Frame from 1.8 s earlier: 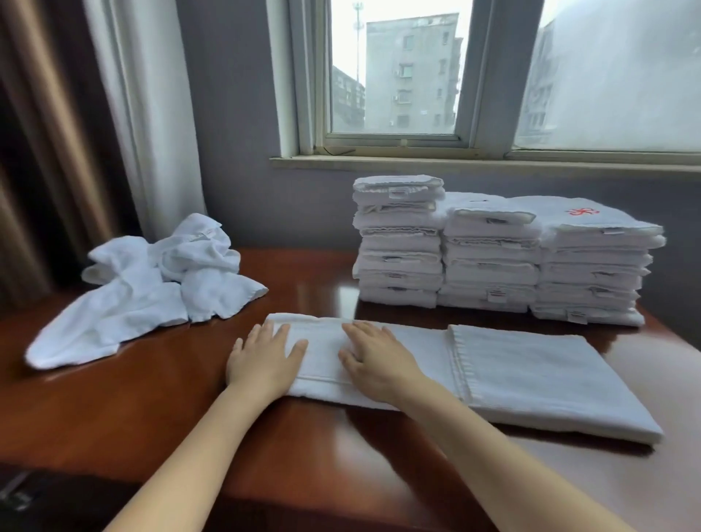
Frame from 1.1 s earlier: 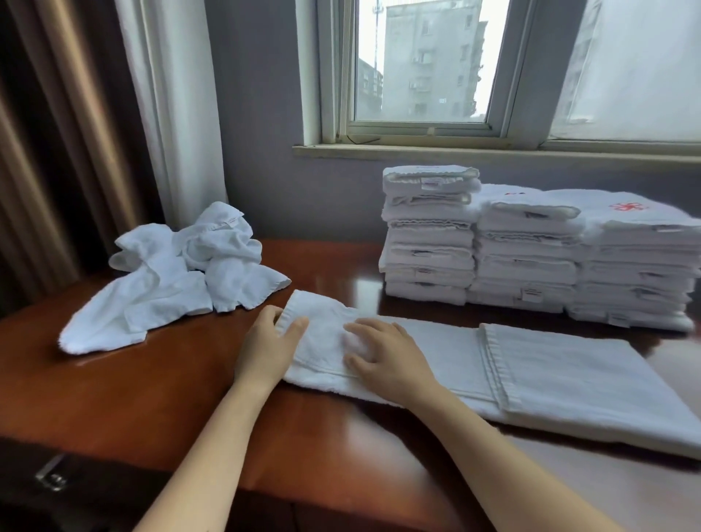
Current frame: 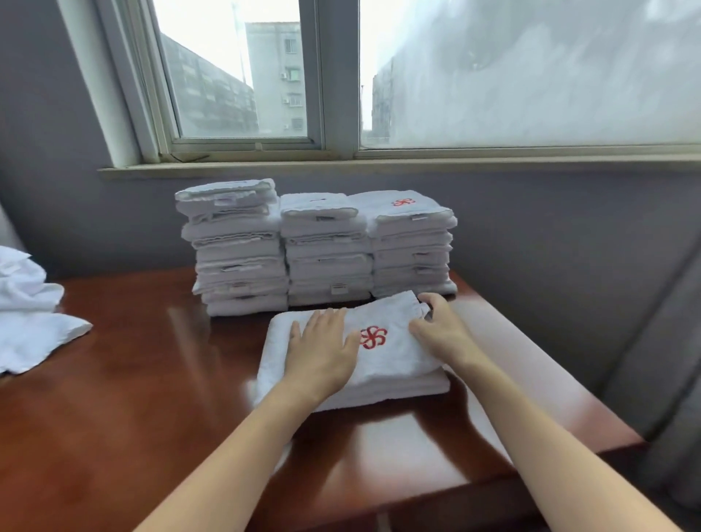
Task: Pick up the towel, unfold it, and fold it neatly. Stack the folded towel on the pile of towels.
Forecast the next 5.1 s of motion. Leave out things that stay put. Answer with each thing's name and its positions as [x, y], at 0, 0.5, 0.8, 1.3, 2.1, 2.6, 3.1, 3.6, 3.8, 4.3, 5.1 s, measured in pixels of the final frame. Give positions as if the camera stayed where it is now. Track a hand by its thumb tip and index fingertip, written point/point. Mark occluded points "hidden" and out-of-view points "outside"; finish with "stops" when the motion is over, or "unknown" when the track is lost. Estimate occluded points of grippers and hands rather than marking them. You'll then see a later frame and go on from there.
white towel with red flower logo: [357, 351] [354, 360] [353, 358] [332, 378] [322, 377] [324, 369] [325, 209] [327, 162] [322, 180] [317, 193] [319, 190]
left hand: [353, 328]/[341, 303] [384, 375]/[349, 316] [363, 399]/[353, 332] [267, 390]/[258, 335] [261, 415]/[275, 364] [251, 412]/[268, 334] [256, 232]/[268, 160] [281, 164]/[288, 121] [283, 177]/[289, 148] [289, 181]/[292, 192] outside
right hand: [413, 324]/[414, 296] [383, 318]/[375, 309] [386, 322]/[378, 315] [357, 374]/[365, 361] [364, 390]/[348, 334] [376, 400]/[353, 330] [378, 236]/[363, 166] [361, 165]/[352, 131] [355, 179]/[342, 157] [338, 180]/[330, 183] outside

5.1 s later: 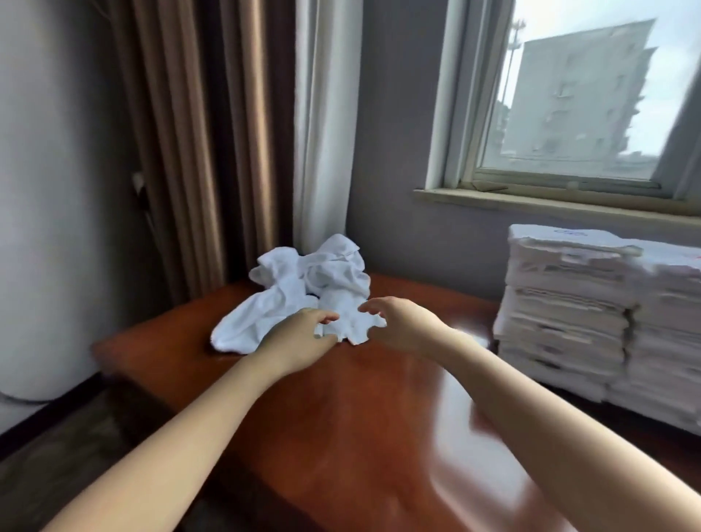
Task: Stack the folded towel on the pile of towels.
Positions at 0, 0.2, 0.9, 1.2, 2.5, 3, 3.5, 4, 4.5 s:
white towel with red flower logo: [340, 280] [340, 280] [353, 298] [375, 320] [541, 431] [555, 451] [576, 450] [559, 475] [585, 496]
left hand: [336, 334]/[340, 314] [322, 342]/[326, 324] [327, 344]/[336, 319] [394, 367]/[408, 367] outside outside [549, 478]/[549, 428] [471, 402]/[488, 380] [495, 403]/[494, 401]
right hand: [370, 329]/[360, 305] [348, 341]/[341, 314] [359, 354]/[358, 355] [432, 411]/[428, 419] outside outside [661, 524]/[640, 467] outside/[678, 488] outside

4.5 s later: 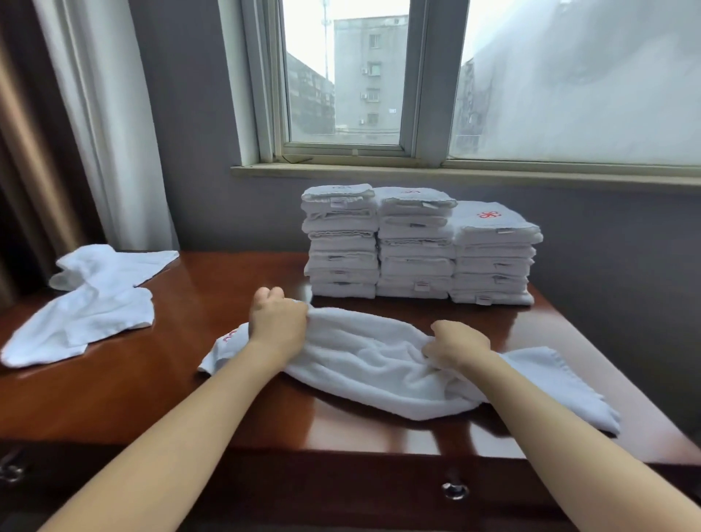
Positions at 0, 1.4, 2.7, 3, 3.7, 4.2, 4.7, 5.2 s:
white towel with red flower logo: [378, 360] [340, 347] [371, 388] [398, 384] [407, 370] [402, 394] [405, 393] [428, 390]
left hand: [293, 313]/[297, 314] [360, 353]/[359, 346] [423, 317]/[425, 308] [418, 327]/[420, 321] [405, 291]/[399, 284] [417, 342]/[412, 336] [437, 370]/[434, 355] [476, 367]/[474, 347]
right hand: [432, 345]/[436, 346] [428, 348]/[423, 343] [489, 325]/[478, 308] [496, 328]/[485, 329] [505, 288]/[494, 288] [539, 335]/[529, 328] [482, 369]/[476, 361] [512, 369]/[509, 345]

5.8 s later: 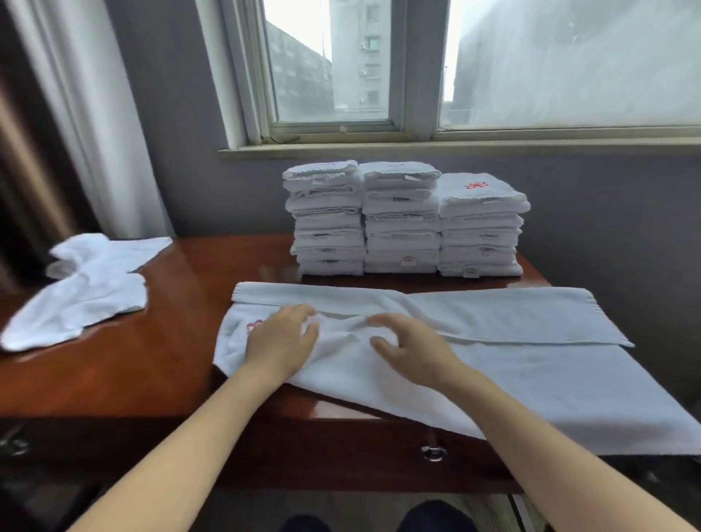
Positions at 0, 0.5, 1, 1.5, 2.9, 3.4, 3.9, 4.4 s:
white towel with red flower logo: [460, 356] [410, 343] [385, 346] [388, 358] [361, 357] [374, 364] [361, 362] [327, 364]
left hand: [313, 319]/[314, 310] [228, 328]/[210, 328] [210, 300]/[211, 301] [255, 320]/[256, 307] [209, 296]/[217, 295] [242, 310]/[250, 306] [240, 321]/[235, 302] [295, 326]/[303, 313]
right hand: [372, 337]/[365, 316] [248, 368]/[259, 335] [219, 326]/[236, 349] [280, 308]/[278, 294] [259, 287]/[258, 293] [289, 313]/[281, 310] [260, 330]/[264, 311] [344, 327]/[335, 312]

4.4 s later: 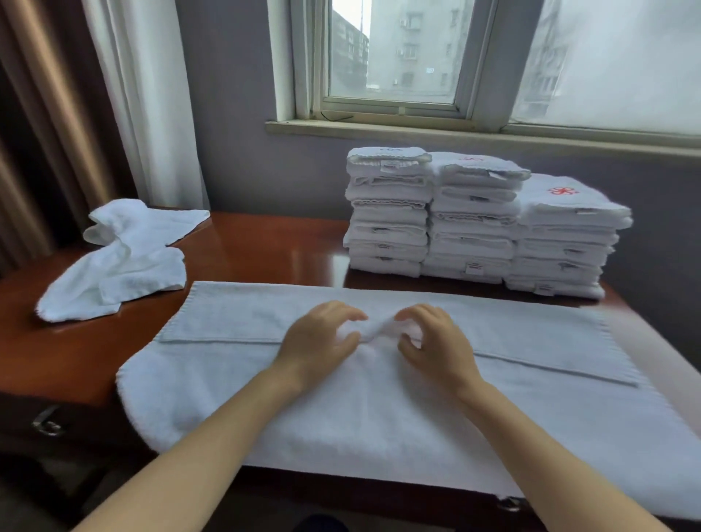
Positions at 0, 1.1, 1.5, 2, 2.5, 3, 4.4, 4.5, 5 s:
white towel with red flower logo: [383, 378] [382, 379] [392, 381] [384, 381] [401, 390] [400, 390] [398, 343] [411, 350] [462, 376]
left hand: [354, 333]/[363, 319] [482, 355]/[494, 330] [499, 352]/[493, 345] [508, 387]/[501, 347] [453, 486]/[487, 440] [452, 461]/[467, 446] [451, 313]/[454, 300] [465, 318]/[467, 306] [495, 358]/[501, 331]
right hand: [408, 340]/[398, 321] [562, 373]/[542, 354] [624, 361]/[600, 358] [567, 379]/[566, 349] [538, 520]/[525, 451] [619, 469]/[596, 447] [508, 337]/[503, 314] [524, 343]/[517, 319] [581, 367]/[570, 340]

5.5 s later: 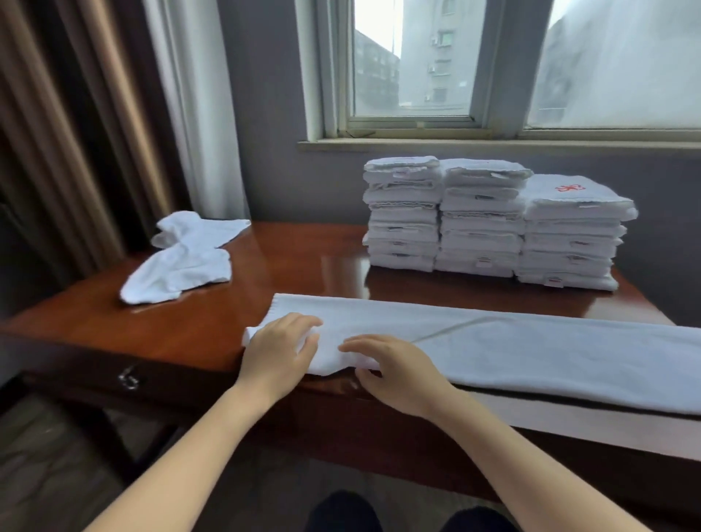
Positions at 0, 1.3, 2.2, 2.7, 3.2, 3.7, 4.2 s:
white towel with red flower logo: [493, 351] [432, 337] [395, 332] [395, 332] [395, 332] [395, 332] [381, 333]
left hand: [312, 332]/[319, 323] [262, 314]/[265, 302] [270, 315]/[269, 293] [380, 315]/[372, 292] [510, 346]/[500, 320] [536, 359]/[529, 323] [534, 315]/[531, 307]
right hand: [362, 367]/[339, 344] [338, 314]/[329, 310] [290, 318]/[297, 299] [417, 319]/[409, 300] [553, 334]/[552, 319] [571, 332]/[599, 325] [558, 302]/[591, 257]

